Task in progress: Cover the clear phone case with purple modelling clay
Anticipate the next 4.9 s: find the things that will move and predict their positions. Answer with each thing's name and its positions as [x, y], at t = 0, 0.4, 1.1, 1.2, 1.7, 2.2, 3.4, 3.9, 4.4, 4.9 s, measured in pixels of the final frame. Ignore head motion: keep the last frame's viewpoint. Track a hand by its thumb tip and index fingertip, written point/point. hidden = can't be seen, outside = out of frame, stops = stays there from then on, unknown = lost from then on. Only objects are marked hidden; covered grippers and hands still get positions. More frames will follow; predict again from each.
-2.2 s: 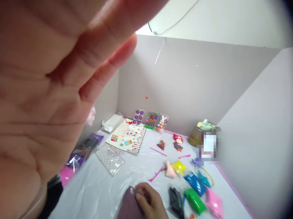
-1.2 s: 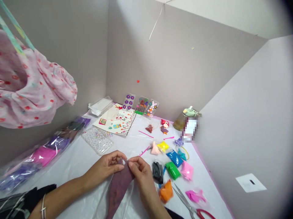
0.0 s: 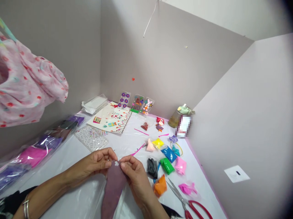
clear phone case with purple clay: [114, 188] [111, 189] [111, 189] [111, 189] [109, 192] [110, 192] [111, 191] [122, 185] [120, 187] [119, 189]
left hand: [114, 162]/[115, 162] [115, 161]/[114, 164] [114, 163]/[115, 162] [114, 162]/[116, 161] [114, 158]/[110, 165] [114, 165]/[112, 164] [115, 162]/[112, 165] [121, 162]/[123, 163] [121, 159]/[123, 159] [121, 168]/[121, 164]
right hand: [121, 163]/[120, 164] [118, 164]/[119, 165] [119, 164]/[120, 166] [119, 165]/[120, 165] [117, 168]/[117, 168] [117, 168]/[118, 168] [123, 172]/[120, 168] [128, 178]/[123, 171] [132, 171]/[129, 169] [128, 167]/[127, 164]

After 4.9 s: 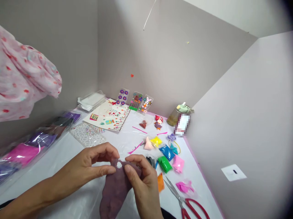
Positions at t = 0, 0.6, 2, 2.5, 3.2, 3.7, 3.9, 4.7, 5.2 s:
clear phone case with purple clay: [115, 190] [113, 194] [110, 199] [113, 193] [111, 195] [111, 194] [111, 194] [112, 191] [112, 192]
left hand: [117, 168]/[117, 164] [114, 165]/[109, 170] [109, 170]/[110, 169] [114, 165]/[117, 169] [117, 166]/[118, 170] [118, 161]/[112, 171] [119, 163]/[113, 172] [116, 158]/[113, 170] [117, 159]/[112, 171]
right hand: [125, 166]/[124, 163] [120, 171]/[119, 170] [114, 175]/[114, 174] [119, 169]/[119, 169] [117, 168]/[118, 169] [118, 169]/[118, 169] [118, 169]/[118, 169] [120, 167]/[120, 167] [121, 166]/[120, 167]

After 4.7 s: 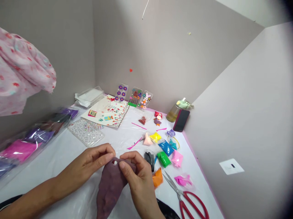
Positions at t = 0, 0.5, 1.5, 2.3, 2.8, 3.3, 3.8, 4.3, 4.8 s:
clear phone case with purple clay: [110, 186] [110, 186] [112, 185] [110, 184] [108, 180] [105, 175] [103, 177] stops
left hand: [115, 154]/[111, 165] [115, 155]/[110, 166] [116, 158]/[111, 169] [113, 150]/[111, 166] [109, 157]/[111, 155] [114, 158]/[111, 148] [119, 158]/[117, 145] [115, 155]/[116, 145] [118, 157]/[118, 146]
right hand: [118, 163]/[119, 163] [119, 162]/[119, 162] [122, 160]/[121, 160] [120, 159]/[119, 161] [124, 157]/[122, 157] [120, 160]/[119, 157] [122, 160]/[115, 159] [119, 162]/[119, 159] [120, 162]/[121, 159]

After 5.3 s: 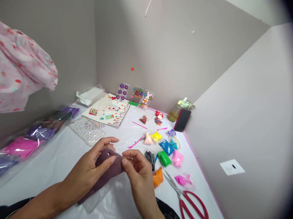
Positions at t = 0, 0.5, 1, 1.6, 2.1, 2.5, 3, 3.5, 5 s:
clear phone case with purple clay: [104, 176] [104, 177] [103, 177] [102, 177] [103, 175] [108, 178] [110, 180] [108, 181] [107, 178]
left hand: [113, 153]/[116, 142] [112, 151]/[116, 141] [113, 151]/[115, 142] [112, 150]/[114, 141] [108, 143]/[112, 140] [115, 154]/[116, 153] [113, 156]/[115, 155] [113, 159]/[115, 155] [114, 159]/[116, 153]
right hand: [122, 160]/[123, 157] [122, 159]/[123, 157] [123, 158]/[123, 157] [123, 158]/[123, 157] [124, 156]/[124, 155] [125, 153]/[124, 154] [119, 161]/[121, 154] [117, 162]/[119, 156] [117, 160]/[118, 154]

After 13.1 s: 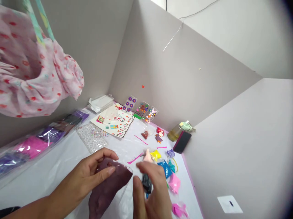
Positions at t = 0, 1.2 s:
clear phone case with purple clay: [106, 189] [114, 175]
left hand: [116, 168]/[116, 162] [123, 166]/[123, 160]

